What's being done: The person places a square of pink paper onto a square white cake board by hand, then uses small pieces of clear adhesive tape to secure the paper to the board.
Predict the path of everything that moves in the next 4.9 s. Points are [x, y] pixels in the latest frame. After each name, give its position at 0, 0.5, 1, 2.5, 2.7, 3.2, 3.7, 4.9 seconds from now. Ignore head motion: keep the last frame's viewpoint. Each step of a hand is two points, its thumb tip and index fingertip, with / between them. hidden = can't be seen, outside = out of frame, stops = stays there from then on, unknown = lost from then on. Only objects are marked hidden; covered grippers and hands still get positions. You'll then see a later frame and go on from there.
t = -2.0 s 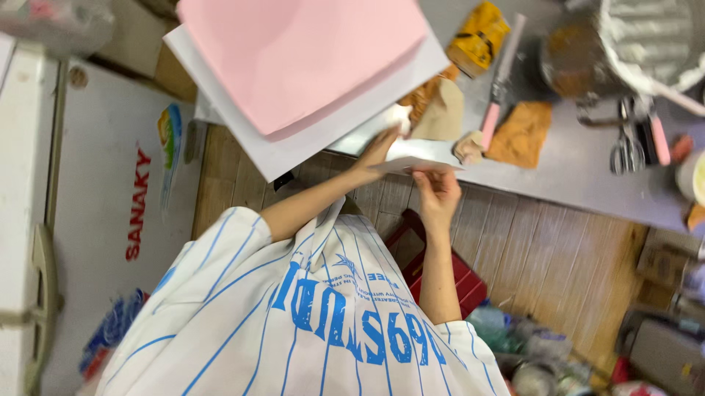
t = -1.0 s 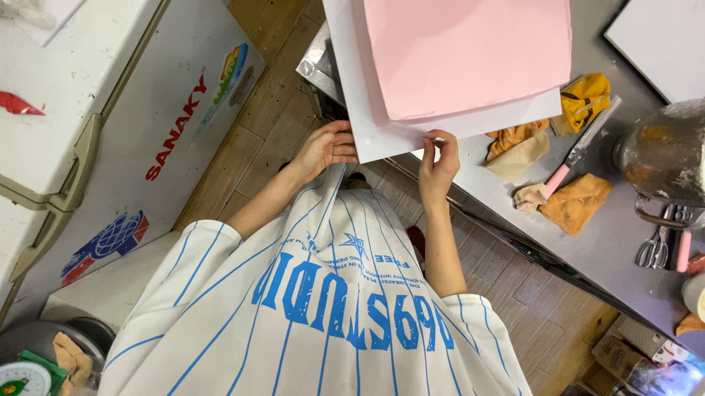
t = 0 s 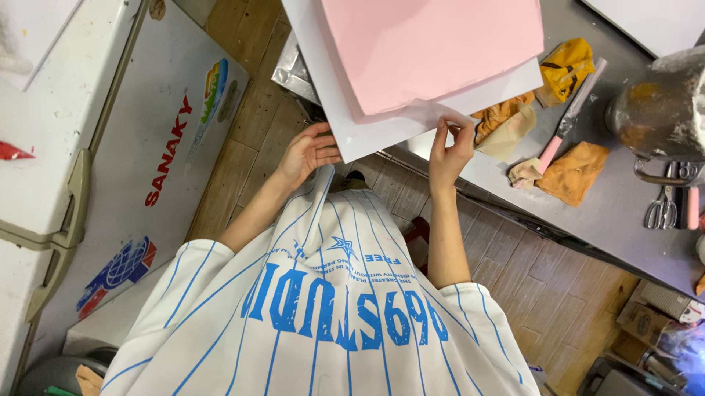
clear plastic scraper sheet: [436, 114] [488, 102] [527, 98] [537, 79] [531, 78] [466, 106] [494, 153] [493, 112]
left hand: [316, 135]/[333, 126] [305, 127]/[321, 114] [297, 117]/[311, 103] [303, 116]/[321, 109] [309, 119]/[326, 113] [348, 149]/[364, 142] [296, 96]/[331, 100] [337, 113]/[377, 124]
right hand: [443, 120]/[446, 119] [496, 112]/[500, 112] [532, 112]/[535, 112] [516, 108]/[526, 103] [508, 105]/[516, 100] [452, 134]/[460, 127] [485, 181]/[494, 170] [476, 136]/[486, 124]

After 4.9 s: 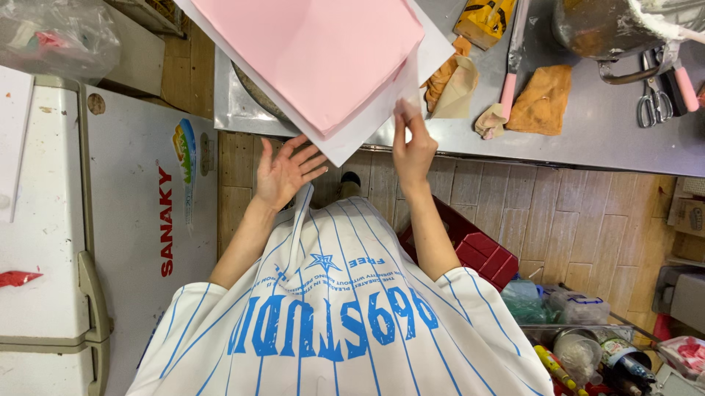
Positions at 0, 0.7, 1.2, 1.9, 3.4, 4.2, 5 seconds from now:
pink frosted cake on white board: [308, 46] [308, 47] [315, 39] [301, 34] [293, 31] [289, 35] [290, 45]
clear plastic scraper sheet: [407, 88] [442, 150] [403, 100] [254, 84] [351, 17] [271, 21] [214, 55]
left hand: [263, 140]/[309, 136] [325, 146]/[342, 133] [205, 146]/[237, 128] [194, 142]/[233, 131] [193, 138]/[238, 134] [187, 134]/[231, 128] [191, 131]/[230, 123]
right hand: [400, 116]/[404, 101] [444, 178]/[450, 165] [422, 107]/[432, 81] [267, 84]/[262, 55] [360, 10]/outside [280, 7]/outside [219, 32]/[213, 10]

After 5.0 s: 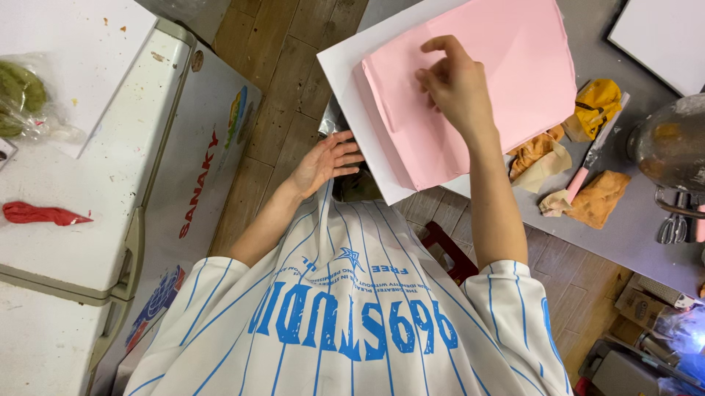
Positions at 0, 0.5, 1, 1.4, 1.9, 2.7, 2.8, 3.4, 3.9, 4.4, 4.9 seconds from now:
pink frosted cake on white board: [457, 92] [464, 94] [469, 103] [465, 102] [471, 96] [478, 94] [478, 92] [476, 97] [471, 103] [470, 101] [460, 94]
clear plastic scraper sheet: [402, 88] [534, 103] [411, 109] [517, 119] [424, 100] [434, 96] [429, 88] [537, 107] [437, 80] [517, 78] [428, 69]
left hand: [329, 136]/[356, 133] [322, 130]/[355, 134] [298, 126]/[346, 129] [304, 131]/[351, 140] [301, 124]/[347, 131] [317, 128]/[357, 137] [317, 129]/[357, 137] [329, 131]/[364, 142] [338, 130]/[370, 136] [338, 132]/[371, 139] [334, 134]/[369, 143]
right hand: [420, 71]/[425, 50] [552, 103]/[568, 87] [426, 97]/[433, 78] [533, 115]/[550, 101] [440, 96]/[449, 78] [455, 92]/[462, 75] [450, 82]/[458, 66] [561, 107]/[578, 94] [454, 69]/[462, 52] [541, 74]/[555, 56] [446, 60]/[454, 41]

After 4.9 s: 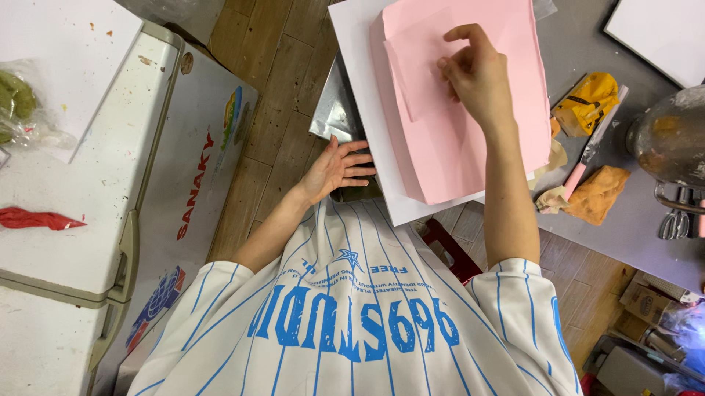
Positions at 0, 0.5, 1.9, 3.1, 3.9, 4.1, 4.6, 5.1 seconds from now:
pink frosted cake on white board: [454, 97] [451, 99] [488, 110] [638, 250] stops
clear plastic scraper sheet: [424, 70] [498, 71] hidden [609, 285] [609, 286] [626, 284] [614, 277] [601, 277]
beige wiping tissue: [554, 157] [554, 157] [554, 157] [600, 209] [597, 287] [624, 281] [618, 268] [608, 273]
left hand: [331, 137]/[367, 144] [336, 140]/[369, 149] [392, 172]/[399, 178] [570, 208]/[580, 204] [605, 269]/[605, 253] [626, 257]/[612, 242] [608, 249]/[600, 235] [602, 255]/[596, 251]
right hand: [442, 60]/[450, 41] [522, 61]/[535, 41] [677, 276]/[686, 268] [621, 283]/[618, 281] [626, 282]/[626, 282] [649, 282]/[643, 278] [636, 276]/[632, 274] [624, 278]/[620, 276]

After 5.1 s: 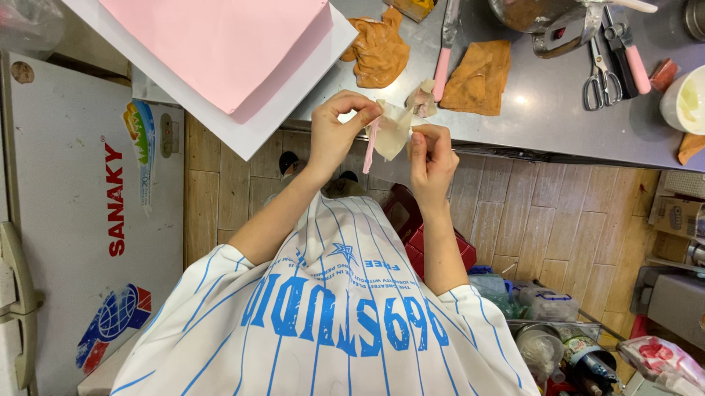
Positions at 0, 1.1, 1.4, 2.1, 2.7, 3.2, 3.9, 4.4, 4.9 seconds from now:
pink frosted cake on white board: [220, 42] [220, 42] [196, 15] outside outside outside outside outside outside
clear plastic scraper sheet: [394, 141] [481, 130] [397, 78] [165, 6] outside outside [152, 8] [174, 6] outside
beige wiping tissue: [390, 130] [412, 82] stops
left hand: [375, 112]/[375, 111] [395, 108]/[389, 93] [304, 139]/[312, 128] [154, 102]/[204, 93] [150, 101]/[203, 95] [157, 103]/[206, 96] [157, 104]/[208, 98] [160, 105]/[208, 99] [166, 107]/[224, 109]
right hand: [417, 132]/[418, 132] [529, 133]/[527, 128] [411, 108]/[427, 71] outside outside outside outside outside outside

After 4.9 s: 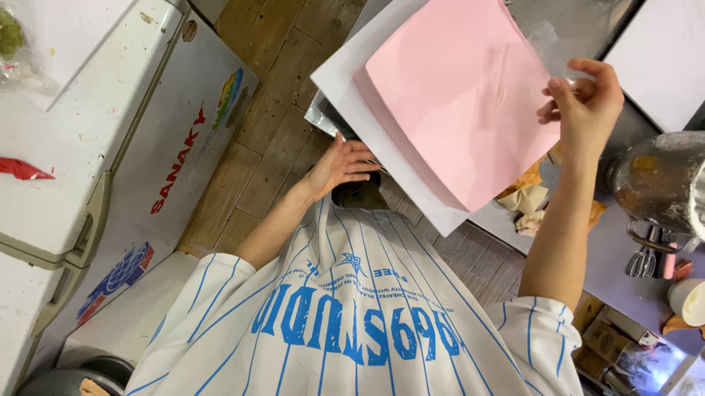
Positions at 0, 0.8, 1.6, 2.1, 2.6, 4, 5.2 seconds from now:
pink frosted cake on white board: [457, 101] [473, 91] [469, 90] [469, 90] [469, 88] [465, 87] [463, 95]
clear plastic scraper sheet: [527, 86] [423, 102] [405, 114] [509, 125] [407, 92] [417, 76] [407, 101]
left hand: [337, 134]/[371, 148] [282, 125]/[342, 130] [294, 128]/[346, 138] [301, 132]/[352, 146] [300, 135]/[350, 143] [302, 141]/[353, 146] [305, 126]/[352, 134]
right hand: [556, 80]/[569, 63] [440, 101]/[452, 86] [423, 111]/[432, 97] [525, 121]/[539, 109] [425, 88]/[434, 73] [438, 59]/[448, 45] [429, 88]/[439, 73]

